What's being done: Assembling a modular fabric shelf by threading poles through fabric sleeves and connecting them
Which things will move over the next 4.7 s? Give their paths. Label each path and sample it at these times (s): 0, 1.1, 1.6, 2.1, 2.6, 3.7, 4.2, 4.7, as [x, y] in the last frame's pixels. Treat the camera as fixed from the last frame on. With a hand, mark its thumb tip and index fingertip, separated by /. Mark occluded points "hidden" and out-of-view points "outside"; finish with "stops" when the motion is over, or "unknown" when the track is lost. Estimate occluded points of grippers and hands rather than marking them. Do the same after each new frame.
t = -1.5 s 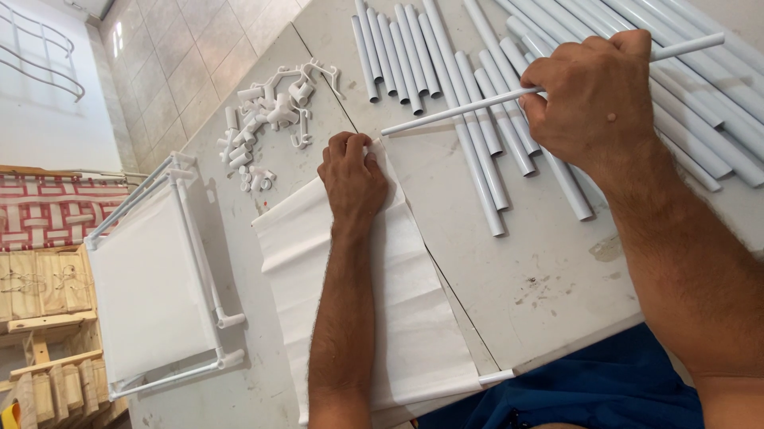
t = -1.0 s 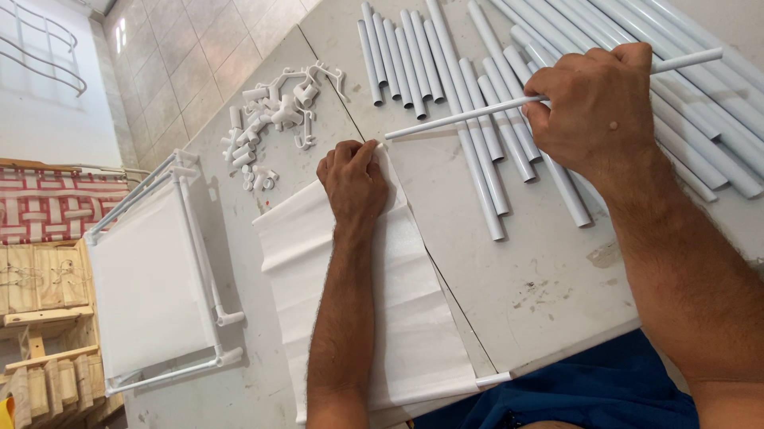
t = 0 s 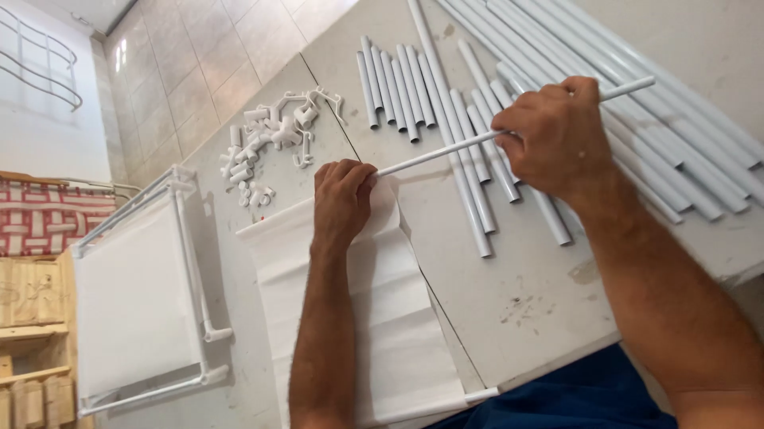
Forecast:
white fabric panel: [364, 312] [338, 314] [344, 305] [350, 316] stops
thin white pole: [516, 129] [325, 189] [326, 191] [300, 223] stops
left hand: [371, 176]/[374, 173] [395, 162]/[398, 157] [403, 162]/[408, 160] [319, 181]/[338, 155] [311, 346]/[318, 323] [236, 160]/[229, 142] [272, 139]/[276, 134] [428, 212]/[436, 202]
right hand: [498, 139]/[499, 135] [440, 201]/[418, 149] [430, 215]/[403, 157] [480, 143]/[475, 133] [533, 107]/[537, 111] [458, 179]/[464, 187] [453, 185]/[457, 185] [440, 187]/[440, 153]

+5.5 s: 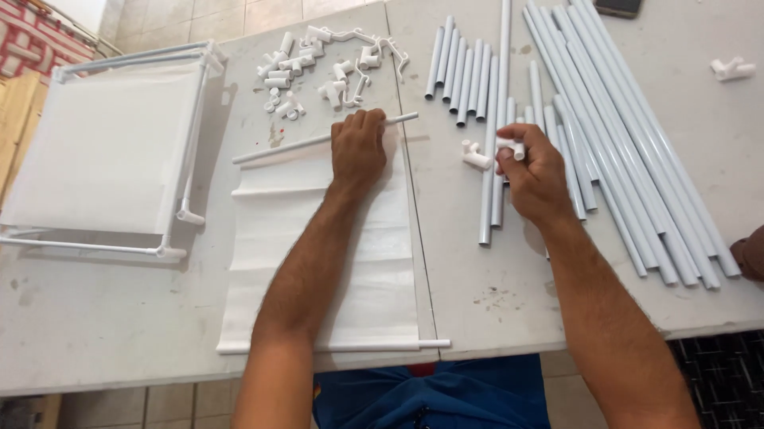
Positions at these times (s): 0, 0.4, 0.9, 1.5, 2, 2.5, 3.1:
white fabric panel: [340, 244] [301, 243] [291, 239] [280, 241] [280, 240] [279, 242] [286, 240]
thin white pole: [326, 138] [305, 135] [299, 137] [290, 137] stops
white plastic corner connector: [511, 149] [428, 102] [423, 105] [410, 105] [409, 105] [413, 106] [406, 111]
left hand: [379, 123]/[382, 123] [376, 119]/[374, 127] [373, 118]/[373, 127] [359, 115]/[363, 120] [357, 115]/[364, 120] [358, 117]/[364, 121] [361, 119]/[370, 125]
right hand: [507, 150]/[501, 134] [429, 108]/[420, 97] [425, 110]/[410, 96] [417, 79]/[396, 91] [416, 80]/[395, 89] [397, 120]/[396, 106] [401, 138]/[386, 104]

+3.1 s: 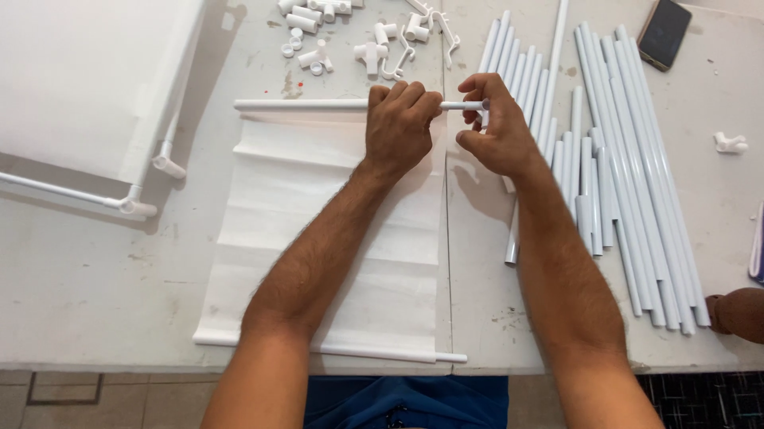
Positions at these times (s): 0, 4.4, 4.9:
white fabric panel: [320, 226] [374, 246] [374, 246]
thin white pole: [356, 105] [391, 122] [391, 122]
left hand: [424, 102]/[433, 112] outside [722, 216]/outside
right hand: [467, 136]/[462, 94] outside outside

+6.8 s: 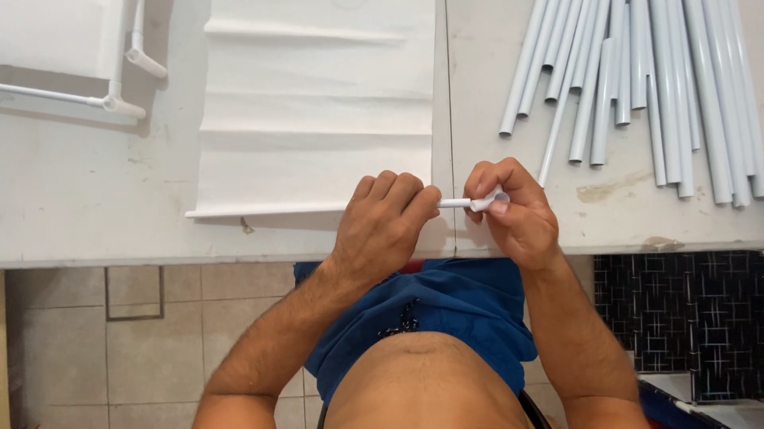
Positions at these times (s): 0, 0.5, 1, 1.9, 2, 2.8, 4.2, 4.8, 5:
white fabric panel: [318, 98] [316, 100] [320, 106] [336, 115] [342, 121] [329, 129] outside [378, 113] [417, 150]
thin white pole: outside outside outside outside outside outside hidden [161, 33] [253, 127]
thin white pole: [327, 209] [327, 210] [322, 214] [366, 231] [367, 234] [359, 239] hidden [572, 129] [583, 150]
thin white pole: [566, 81] [566, 81] [566, 81] [566, 81] [566, 81] [591, 68] outside outside outside
white plastic corner connector: [489, 201] [486, 197] [475, 200] [498, 215] [496, 214] [486, 209] outside outside outside
left hand: [432, 199]/[430, 203] [430, 199]/[429, 204] [415, 200]/[429, 207] [378, 121]/[380, 98] [364, 47]/[366, 20] outside unknown
right hand: [492, 203]/[482, 193] [468, 205]/[470, 188] [446, 205]/[457, 190] [509, 213]/[486, 190] [511, 221]/[480, 195] [559, 176]/[574, 136] [545, 51]/[538, 29] [560, 60]/[577, 44] [569, 95]/[595, 71]

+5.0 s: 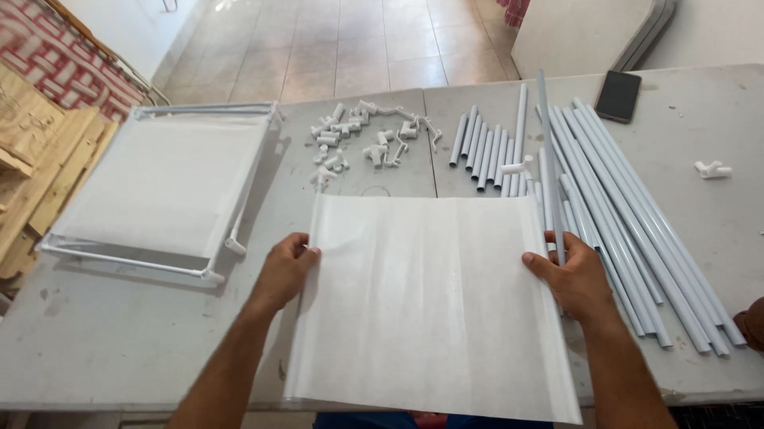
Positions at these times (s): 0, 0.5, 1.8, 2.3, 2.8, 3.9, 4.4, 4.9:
white fabric panel: [427, 300] [435, 308] [421, 318] [420, 311] [425, 313] [412, 299] [395, 302] [410, 304]
thin white pole: [306, 286] [322, 303] [333, 312] [339, 313] [346, 311] [307, 297] [296, 304] [303, 281]
thin white pole: [552, 298] [535, 291] [535, 291] [535, 291] [535, 291] [517, 269] [492, 280] [502, 276]
thin white pole: [550, 167] [491, 177] [439, 166] [432, 157] [429, 162] [400, 168] [383, 188] [394, 190]
white plastic corner connector: [322, 178] [324, 204] [336, 202] [333, 202] [338, 203] [303, 197] [295, 199] [305, 206]
white plastic corner connector: [519, 168] [509, 184] [509, 184] [509, 184] [509, 184] [493, 159] [485, 163] [478, 153]
left hand: [315, 249]/[314, 242] [337, 205]/[318, 197] [337, 205]/[344, 198] [332, 206]/[341, 201] [334, 207]/[344, 200] [307, 202]/[314, 194] [301, 205]/[287, 188] [419, 191]/[418, 184]
right hand: [528, 258]/[546, 242] [549, 234]/[543, 228] [489, 145]/[491, 153] [461, 137]/[483, 139] [444, 147]/[469, 150] [495, 165]/[487, 156] [478, 162]/[478, 161] [474, 154]/[474, 152]

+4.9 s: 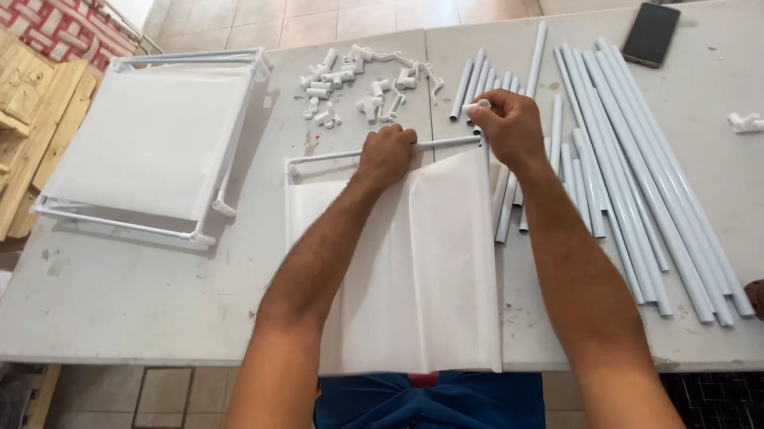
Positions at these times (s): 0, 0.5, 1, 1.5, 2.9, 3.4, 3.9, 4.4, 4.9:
white fabric panel: [400, 268] [379, 273] [366, 282] [313, 276] [285, 325] [331, 28] [339, 35] [341, 123] [348, 137]
thin white pole: [291, 244] [257, 220] [237, 224] [157, 215] [78, 231] [274, 156] [388, 113] [462, 85] [476, 100]
thin white pole: [491, 244] [466, 261] [476, 268] [445, 267] [456, 334] [356, 122] [221, 90] [204, 152] [215, 162]
thin white pole: [388, 149] [355, 127] [357, 135] [313, 118] [298, 137] outside [455, 62] [361, 180] [369, 192]
white plastic corner connector: [291, 167] [252, 187] [227, 174] [139, 117] [83, 106] [279, 120] [381, 127] [444, 132] [456, 150]
white plastic corner connector: [477, 107] [472, 117] [490, 106] [483, 124] [491, 179] [520, 122] [349, 185] [269, 228] [269, 227]
left hand: [413, 149]/[413, 142] [372, 123]/[375, 120] [375, 129]/[382, 125] [355, 114]/[356, 116] [345, 131]/[351, 141] [429, 213]/[423, 221] [285, 125]/[291, 118] [244, 200]/[248, 205] [252, 200]/[252, 209]
right hand: [470, 109]/[470, 107] [467, 104]/[464, 117] [493, 86]/[484, 110] [485, 101]/[473, 117] [490, 155]/[424, 146] [518, 74]/[526, 36] [392, 190]/[386, 164] [477, 120]/[486, 93] [477, 112]/[478, 111]

